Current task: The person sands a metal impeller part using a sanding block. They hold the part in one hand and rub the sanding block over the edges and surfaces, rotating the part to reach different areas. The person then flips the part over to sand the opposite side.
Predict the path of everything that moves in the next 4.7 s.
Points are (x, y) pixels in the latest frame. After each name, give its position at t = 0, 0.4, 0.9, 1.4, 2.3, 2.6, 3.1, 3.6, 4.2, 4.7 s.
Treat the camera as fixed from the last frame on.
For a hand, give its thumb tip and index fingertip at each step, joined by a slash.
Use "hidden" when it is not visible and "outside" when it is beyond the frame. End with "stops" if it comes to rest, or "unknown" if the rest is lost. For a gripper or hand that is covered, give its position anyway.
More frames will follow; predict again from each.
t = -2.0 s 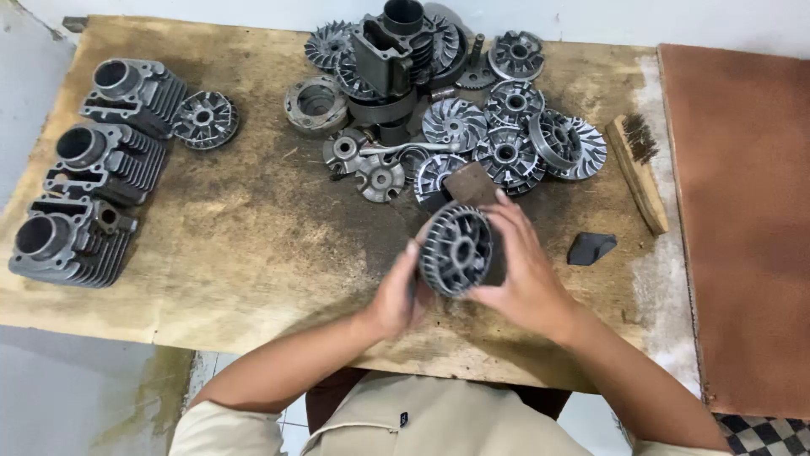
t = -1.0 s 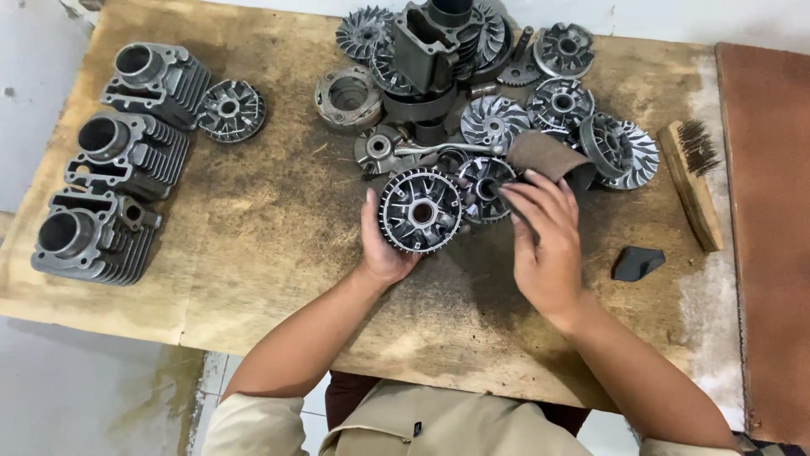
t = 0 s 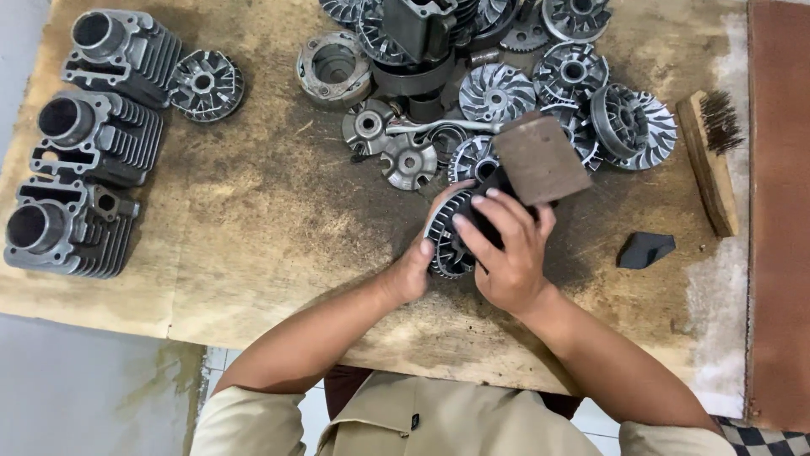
round finned metal impeller: (453, 233) (456, 233) (455, 232) (454, 208) (450, 207) (452, 209) (449, 208) (446, 204) (456, 213) (450, 211)
curled brown and black sandpaper: (533, 167) (544, 174) (550, 197) (576, 190) (586, 201) (589, 202) (592, 197) (592, 200) (603, 206) (597, 201)
left hand: (428, 250)/(471, 181) (438, 245)/(483, 185) (445, 253)/(483, 187) (455, 251)/(468, 173) (465, 259)/(471, 178) (466, 261)/(473, 181) (464, 255)/(472, 184) (462, 245)/(465, 172) (462, 264)/(473, 182) (461, 262)/(466, 184)
right hand: (474, 232)/(451, 217) (478, 239)/(453, 226) (482, 241)/(458, 223) (502, 229)/(482, 212) (481, 240)/(479, 223) (485, 233)/(485, 227) (489, 231)/(487, 227) (490, 223)/(490, 223) (483, 238)/(497, 226) (488, 230)/(494, 217)

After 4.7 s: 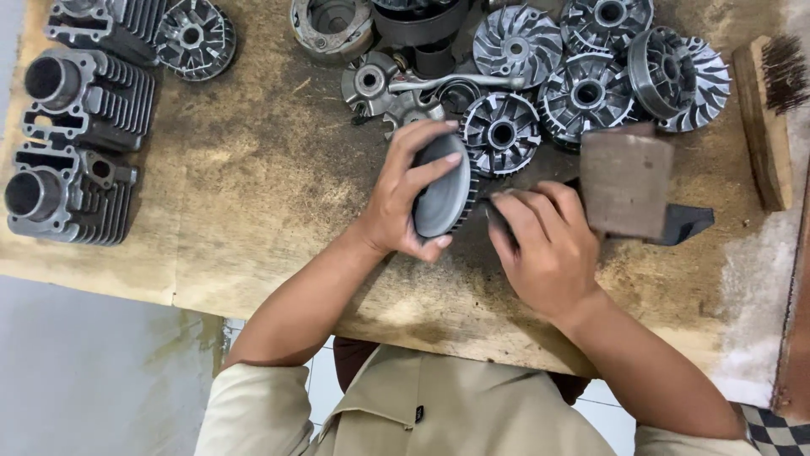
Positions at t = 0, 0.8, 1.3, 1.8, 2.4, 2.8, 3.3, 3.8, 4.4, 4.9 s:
round finned metal impeller: (445, 187) (451, 198) (445, 197) (447, 200) (437, 201) (448, 207) (431, 198) (450, 205) (455, 214) (458, 212)
curled brown and black sandpaper: (619, 186) (625, 196) (629, 199) (625, 198) (618, 185) (628, 193) (622, 174) (626, 178) (587, 175) (567, 149)
left hand: (458, 244)/(464, 156) (460, 252)/(473, 174) (448, 261)/(457, 151) (454, 254)/(475, 161) (443, 258)/(461, 164) (450, 260)/(477, 175) (417, 257)/(452, 156) (401, 195)/(482, 159) (424, 210)/(490, 174) (428, 173)/(480, 171)
right hand: (489, 209)/(495, 196) (486, 223)/(491, 212) (492, 223)/(491, 219) (484, 226)/(483, 217) (486, 221)/(485, 212) (486, 229)/(482, 217) (487, 218)/(485, 204) (489, 215)/(486, 203) (466, 215)/(465, 198) (483, 205)/(463, 190)

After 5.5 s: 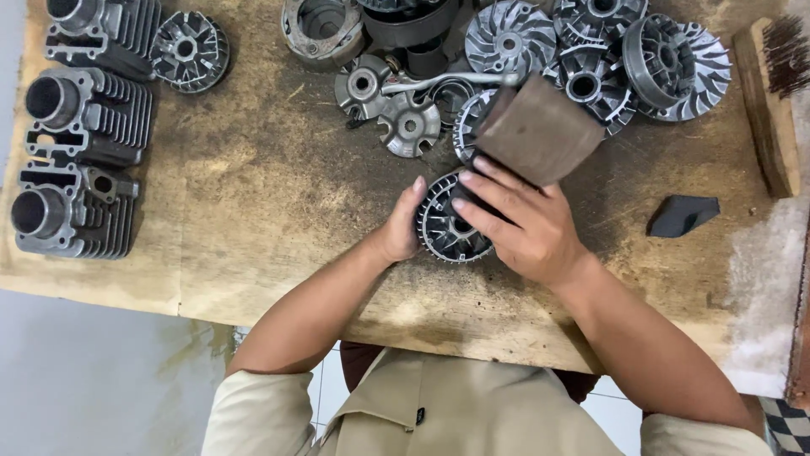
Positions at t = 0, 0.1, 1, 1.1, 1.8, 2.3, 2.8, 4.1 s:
round finned metal impeller: (458, 219) (458, 220) (454, 229) (450, 232) (436, 246) (432, 237) (434, 236) (428, 219)
curled brown and black sandpaper: (533, 139) (526, 140) (499, 137) (492, 147) (482, 159) (487, 160) (488, 153) (502, 149)
left hand: (412, 185)/(459, 180) (419, 178)/(468, 175) (415, 164)/(474, 179) (414, 161)/(472, 186) (419, 161)/(464, 205) (404, 144)/(457, 194) (406, 144)/(465, 185) (384, 132)/(455, 167)
right hand: (484, 221)/(454, 206) (478, 228)/(448, 214) (487, 228)/(458, 222) (483, 230)/(453, 229) (482, 233)/(452, 234) (485, 229)/(458, 230) (480, 227)/(448, 227) (477, 224)/(453, 219)

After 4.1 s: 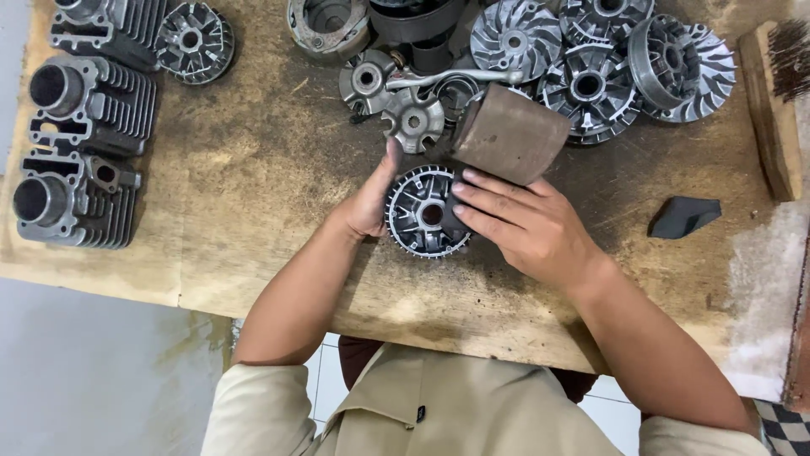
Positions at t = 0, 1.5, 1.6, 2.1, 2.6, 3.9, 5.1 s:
round finned metal impeller: (430, 212) (431, 186) (429, 186) (419, 165) (434, 178) (438, 176) (443, 180)
curled brown and black sandpaper: (508, 142) (524, 137) (525, 135) (518, 129) (536, 127) (544, 129) (545, 126)
left hand: (388, 123)/(459, 160) (372, 132)/(440, 140) (370, 129)/(437, 137) (369, 130)/(421, 117) (390, 144)/(434, 140) (386, 131)/(448, 134) (404, 144)/(446, 143)
right hand: (481, 217)/(456, 212) (489, 209)/(460, 197) (490, 207)/(461, 198) (493, 205)/(466, 193) (493, 209)/(461, 197) (498, 205)/(461, 190) (497, 201)/(462, 186)

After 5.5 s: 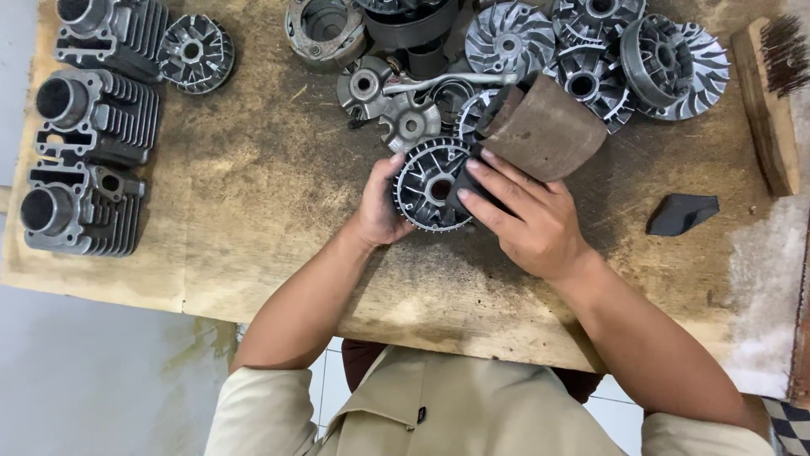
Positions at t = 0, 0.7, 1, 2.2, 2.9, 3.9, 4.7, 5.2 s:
round finned metal impeller: (438, 186) (437, 180) (442, 186) (440, 177) (432, 169) (432, 162) (437, 167) (433, 162)
left hand: (395, 152)/(439, 148) (388, 139)/(442, 137) (394, 147)/(445, 148) (395, 145)/(442, 141) (387, 147)/(433, 136) (367, 120)/(433, 117) (386, 131)/(436, 131) (380, 123)/(432, 119)

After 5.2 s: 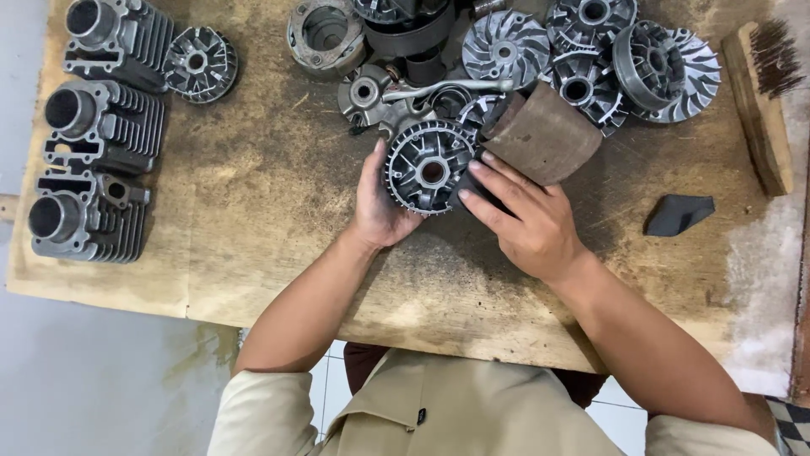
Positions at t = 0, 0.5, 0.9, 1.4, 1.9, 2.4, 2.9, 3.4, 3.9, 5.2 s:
left hand: (380, 131)/(431, 127) (389, 152)/(432, 141) (393, 148)/(436, 143) (396, 145)/(441, 143) (392, 146)/(435, 143) (395, 146)/(439, 143) (395, 148)/(437, 142) (383, 145)/(433, 136) (384, 143)/(429, 136) (378, 128)/(425, 124)

